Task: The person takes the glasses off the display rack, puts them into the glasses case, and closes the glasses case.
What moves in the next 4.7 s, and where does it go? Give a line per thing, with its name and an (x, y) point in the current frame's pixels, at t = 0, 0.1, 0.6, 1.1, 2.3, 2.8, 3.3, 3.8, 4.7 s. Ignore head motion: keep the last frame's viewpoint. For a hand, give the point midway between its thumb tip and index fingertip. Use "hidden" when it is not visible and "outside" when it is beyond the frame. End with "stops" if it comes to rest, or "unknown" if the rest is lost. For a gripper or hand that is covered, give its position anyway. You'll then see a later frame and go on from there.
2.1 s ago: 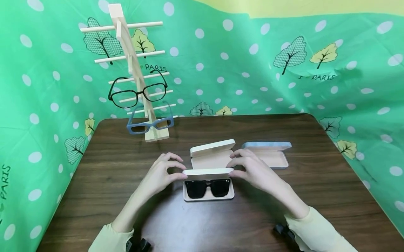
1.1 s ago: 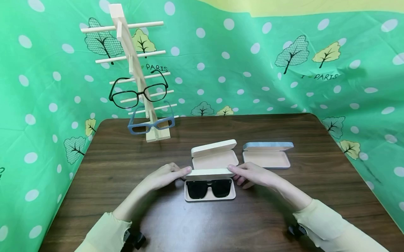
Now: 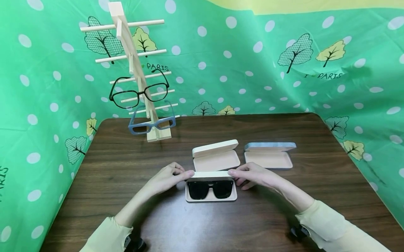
right hand: (236, 175) (236, 175) (236, 174) (246, 180) (239, 184) (241, 183) (241, 182) (241, 182) (237, 173)

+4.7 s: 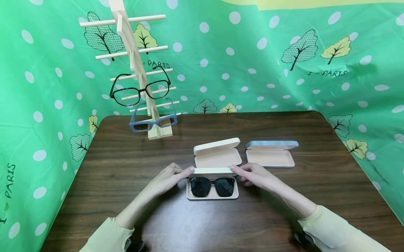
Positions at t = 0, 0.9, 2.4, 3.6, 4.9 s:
left hand: (195, 176) (197, 177) (198, 182) (198, 184) (199, 187)
right hand: (239, 171) (237, 175) (239, 181) (239, 184) (238, 187)

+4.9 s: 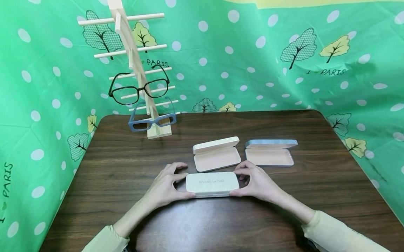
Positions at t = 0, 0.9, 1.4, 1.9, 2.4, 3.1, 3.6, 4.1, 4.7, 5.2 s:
pale green glasses case: (212, 185) (212, 187) (212, 187) (210, 187) (202, 188) (200, 190) (206, 197) (210, 196) (212, 201) (212, 201)
left hand: (198, 186) (198, 191) (198, 191) (195, 192) (189, 193) (186, 195) (191, 202) (195, 202) (180, 169) (129, 120)
right hand: (237, 185) (237, 190) (238, 190) (235, 191) (228, 192) (226, 194) (232, 202) (237, 201) (234, 168) (225, 118)

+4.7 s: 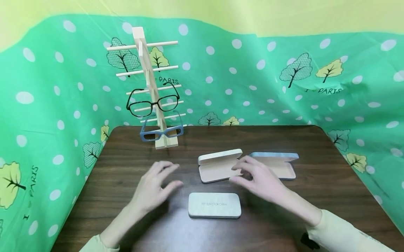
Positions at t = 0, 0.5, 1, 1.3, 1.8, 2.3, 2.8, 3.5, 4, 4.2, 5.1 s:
black-framed clear glasses: (154, 106) (154, 106) (154, 106) (154, 106) (154, 107) (154, 106) (155, 108) (171, 128) (191, 132) (199, 133) (218, 141)
left hand: (186, 175) (143, 129) (130, 110) (130, 105) (133, 108) (136, 108) (135, 110) (150, 129) (171, 131) (179, 130) (201, 131)
right hand: (237, 176) (228, 129) (212, 104) (200, 97) (186, 97) (182, 97) (184, 97) (201, 113) (221, 122) (229, 124) (246, 135)

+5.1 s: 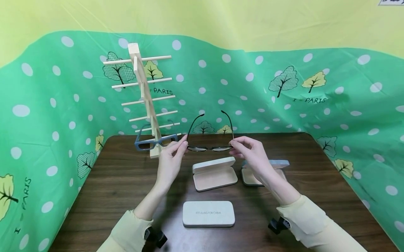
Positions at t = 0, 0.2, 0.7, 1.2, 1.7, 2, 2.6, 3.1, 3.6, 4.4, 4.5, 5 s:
black-framed clear glasses: (210, 148) (210, 149) (212, 151) (210, 151) (210, 152) (210, 152) (211, 154) (212, 161) (214, 170) (216, 177) stops
left hand: (193, 139) (195, 141) (198, 145) (199, 148) (200, 150) (200, 150) (199, 151) (200, 158) (202, 169) (204, 179) stops
right hand: (237, 142) (237, 142) (238, 144) (238, 144) (237, 145) (237, 145) (235, 149) (235, 156) (238, 164) (238, 170) stops

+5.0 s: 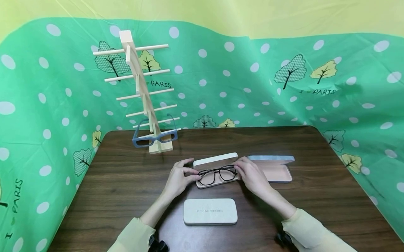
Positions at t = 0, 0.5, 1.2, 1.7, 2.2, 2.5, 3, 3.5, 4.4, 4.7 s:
black-framed clear glasses: (217, 175) (217, 174) (217, 173) (217, 173) (217, 173) (217, 173) (217, 173) (217, 173) (209, 174) (205, 174)
white glasses case with pink lining: (217, 170) (217, 170) (217, 170) (217, 170) (217, 170) (217, 170) (216, 170) (216, 171) (209, 171) (205, 171)
left hand: (206, 177) (205, 177) (205, 176) (197, 161) (196, 154) (197, 155) (204, 161) (200, 164) (197, 165) (195, 164)
right hand: (240, 167) (240, 166) (240, 166) (241, 156) (238, 141) (235, 142) (235, 153) (235, 158) (229, 160) (226, 160)

